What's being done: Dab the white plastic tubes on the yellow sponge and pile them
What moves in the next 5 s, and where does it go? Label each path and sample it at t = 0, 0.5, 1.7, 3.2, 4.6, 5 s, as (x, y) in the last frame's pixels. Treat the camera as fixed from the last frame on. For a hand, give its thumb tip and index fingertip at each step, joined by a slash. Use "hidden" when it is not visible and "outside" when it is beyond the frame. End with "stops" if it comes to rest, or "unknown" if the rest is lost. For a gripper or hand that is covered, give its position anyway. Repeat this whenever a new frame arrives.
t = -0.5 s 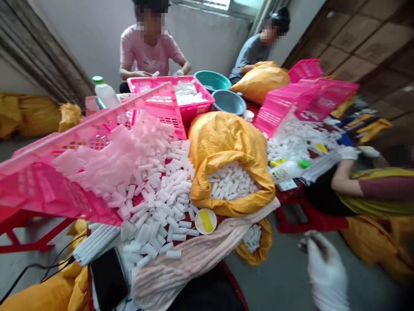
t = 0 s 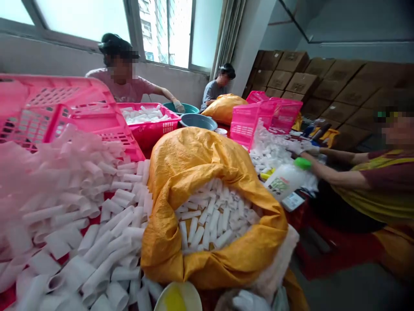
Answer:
right hand: (234, 304)/(227, 306) (229, 293)/(224, 294) unknown

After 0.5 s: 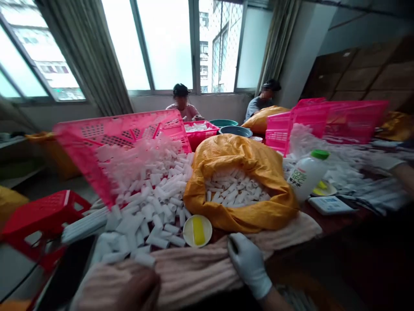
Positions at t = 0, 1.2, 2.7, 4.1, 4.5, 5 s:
white plastic tube: hidden hidden (161, 248) (174, 241) stops

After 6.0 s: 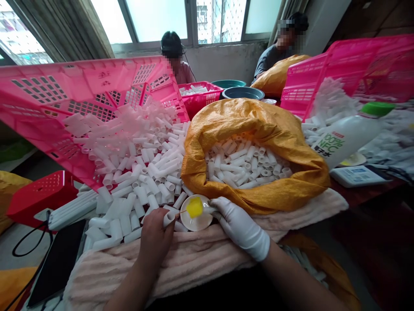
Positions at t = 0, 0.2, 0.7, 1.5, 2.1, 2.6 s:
white plastic tube: (168, 219) (172, 218) (176, 217) (179, 218) stops
white plastic tube: (211, 209) (211, 203) (209, 192) (198, 195) (199, 195) (203, 195)
left hand: (174, 216)/(172, 218) (175, 217)/(175, 219) (175, 219)/(179, 218) (171, 224)/(182, 217) (168, 226)/(183, 219) (167, 226)/(183, 218)
right hand: (212, 211)/(206, 205) (217, 204)/(209, 196) (214, 191)/(207, 182) (203, 195)/(194, 189) (206, 195)/(200, 191) (208, 197)/(204, 195)

